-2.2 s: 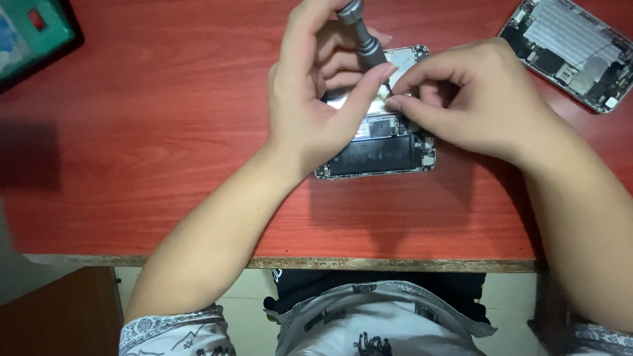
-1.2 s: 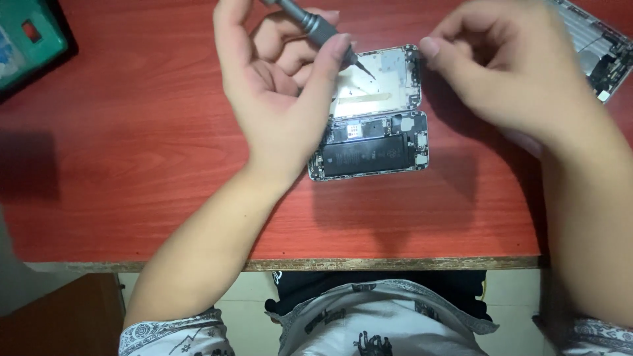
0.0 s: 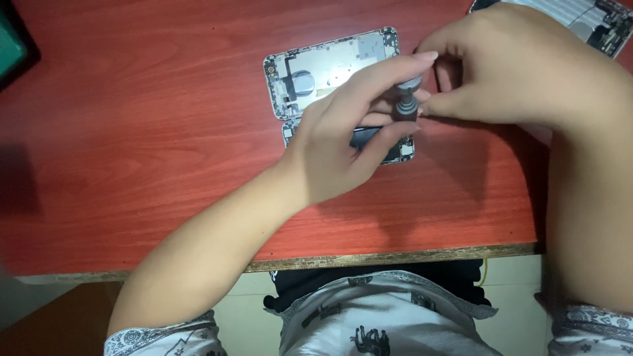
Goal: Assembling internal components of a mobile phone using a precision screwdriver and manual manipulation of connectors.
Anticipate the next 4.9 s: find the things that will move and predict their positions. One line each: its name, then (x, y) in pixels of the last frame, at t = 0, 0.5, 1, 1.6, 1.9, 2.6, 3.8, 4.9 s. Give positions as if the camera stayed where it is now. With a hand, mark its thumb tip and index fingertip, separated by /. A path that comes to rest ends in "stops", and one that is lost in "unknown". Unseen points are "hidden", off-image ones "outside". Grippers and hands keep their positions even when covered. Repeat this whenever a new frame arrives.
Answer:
gray precision screwdriver: (407, 104) (407, 104) (426, 151) (421, 152) (418, 152) (346, 42) (344, 45) (361, 65)
left hand: (410, 118)/(420, 66) (408, 118)/(426, 69) (426, 127)/(448, 138) (456, 164)/(458, 147) (445, 151)/(451, 136) (353, 61)/(340, 5) (353, 64)/outside (373, 81)/(350, 15)
right hand: (435, 98)/(444, 101) (434, 99)/(457, 98) (413, 111)/(434, 100) (423, 106)/(439, 106) (438, 110)/(442, 102) (409, 77)/(421, 68) (370, 85)/(381, 86) (408, 76)/(474, 92)

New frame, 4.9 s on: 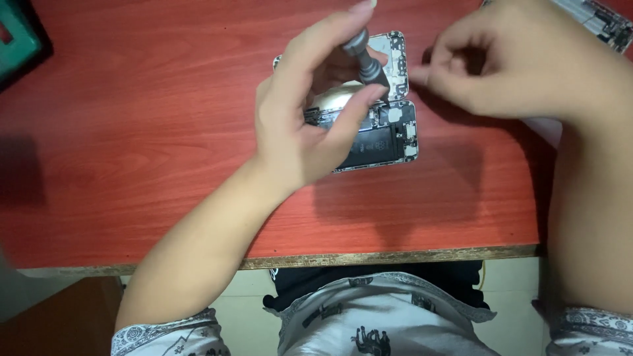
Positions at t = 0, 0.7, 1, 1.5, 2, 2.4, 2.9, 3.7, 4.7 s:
gray precision screwdriver: (369, 67) (408, 120) (410, 121) (410, 123) (412, 124) (414, 125) (425, 162) (292, 18) (311, 29)
left hand: (380, 83)/(361, 18) (411, 132)/(428, 91) (410, 134)/(429, 94) (414, 134)/(432, 94) (416, 133)/(431, 95) (415, 134)/(435, 96) (395, 142)/(440, 153) (305, 30)/(273, 8) (328, 42)/(286, 5)
right hand: (413, 80)/(476, 96) (426, 109)/(451, 106) (433, 104)/(458, 107) (434, 105)/(460, 108) (437, 106)/(463, 106) (441, 108)/(458, 109) (421, 111)/(451, 103) (416, 121)/(452, 109) (349, 90)/(357, 76)

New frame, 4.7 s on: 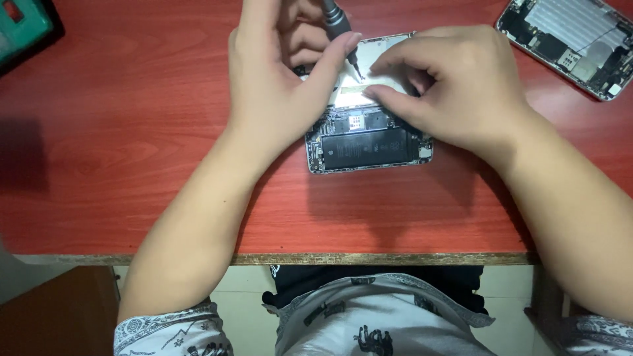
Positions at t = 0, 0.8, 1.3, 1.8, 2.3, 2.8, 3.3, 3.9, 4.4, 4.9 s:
gray precision screwdriver: (337, 24) (341, 22) (363, 44) (363, 42) (374, 51) (317, 7) (428, 119) (435, 127) hidden hidden
left hand: (353, 38)/outside (359, 40)/outside (373, 59)/outside (372, 58)/outside (380, 65)/(385, 6) (330, 23)/outside (429, 140)/(450, 86) (434, 145)/(459, 99) (445, 168)/(469, 171) (469, 183)/(460, 192)
right hand: (367, 88)/(376, 75) (366, 81)/(376, 86) (376, 79)/(381, 80) (374, 80)/(378, 79) (380, 85)/(385, 84) outside/(466, 33) (446, 98)/(469, 105) (459, 106)/(456, 106) (427, 112)/(466, 112) (423, 106)/(460, 111)

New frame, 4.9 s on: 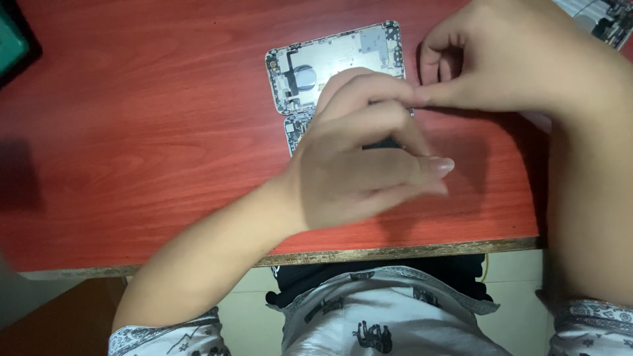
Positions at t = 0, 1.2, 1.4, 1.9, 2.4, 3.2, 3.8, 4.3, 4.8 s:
gray precision screwdriver: hidden (294, 22) (308, 14) (317, 22) (302, 13) (315, 23) (337, 44) (415, 111) (419, 113)
left hand: (448, 173)/(438, 184) (292, 8)/outside (326, 29)/outside (337, 40)/outside (327, 30)/outside (343, 43)/outside (368, 68)/(306, 3) (421, 125)/(435, 79) (421, 124)/(442, 85)
right hand: (404, 96)/(442, 98) (394, 74)/(417, 65) (396, 59)/(404, 56) (391, 63)/(392, 64) (354, 79)/(362, 59) (353, 75)/(363, 71) (403, 80)/(441, 86) (432, 89)/(445, 92) (438, 93)/(441, 96)

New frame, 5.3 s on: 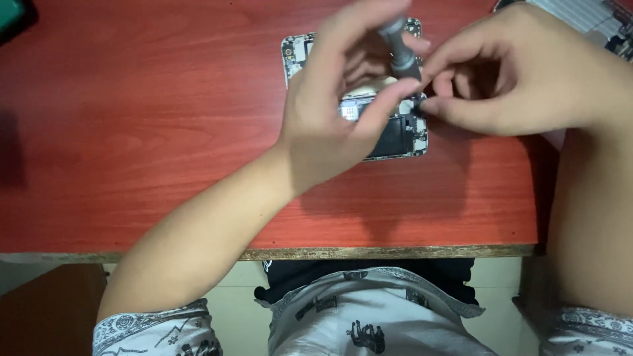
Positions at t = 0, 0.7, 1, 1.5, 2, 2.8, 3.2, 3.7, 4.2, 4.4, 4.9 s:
gray precision screwdriver: (401, 54) (391, 47) (398, 53) (428, 92) (433, 96) hidden hidden hidden (351, 12) (356, 12) (357, 17)
left hand: (414, 85)/(399, 8) (404, 67)/(372, 20) (407, 71)/(393, 32) (432, 107)/(446, 54) (432, 109)/(454, 62) (432, 121)/(484, 140) (478, 147)/(487, 142) (438, 102)/(506, 101) (356, 27)/outside (361, 33)/outside (358, 38)/outside
right hand: (427, 102)/(434, 113) (408, 104)/(417, 98) (407, 105)/(418, 99) (446, 84)/(462, 98) (447, 88)/(468, 95) (447, 94)/(460, 103) (450, 100)/(458, 103) (463, 99)/(462, 104) (432, 54)/(433, 47) (426, 53)/(421, 48) (409, 64)/(402, 58)

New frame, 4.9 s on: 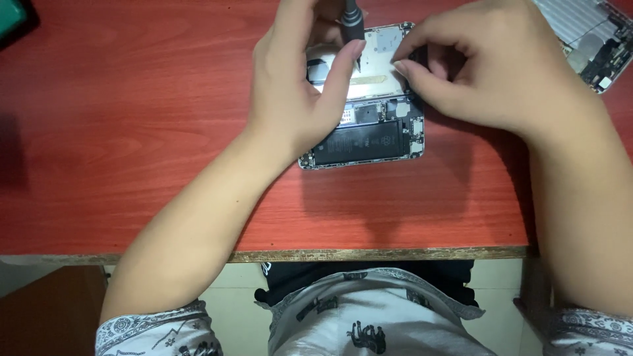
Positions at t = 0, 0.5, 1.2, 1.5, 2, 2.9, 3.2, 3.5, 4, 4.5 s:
gray precision screwdriver: (352, 23) (340, 14) (336, 9) (330, 7) (334, 9) (324, 4) (327, 8) (319, 31) (308, 62) (316, 64)
left hand: (354, 43)/outside (356, 32)/outside (353, 27)/outside (349, 30)/outside (356, 32)/outside (333, 13)/outside (332, 17)/outside (334, 53)/outside (324, 80)/(272, 14) (333, 86)/(286, 19)
right hand: (405, 68)/(398, 62) (371, 74)/(382, 71) (374, 65)/(387, 71) (375, 60)/(390, 71) (376, 58)/(391, 69) (418, 65)/(426, 55) (407, 83)/(435, 86) (403, 104)/(446, 97) (406, 102)/(443, 96) (406, 103)/(437, 94)

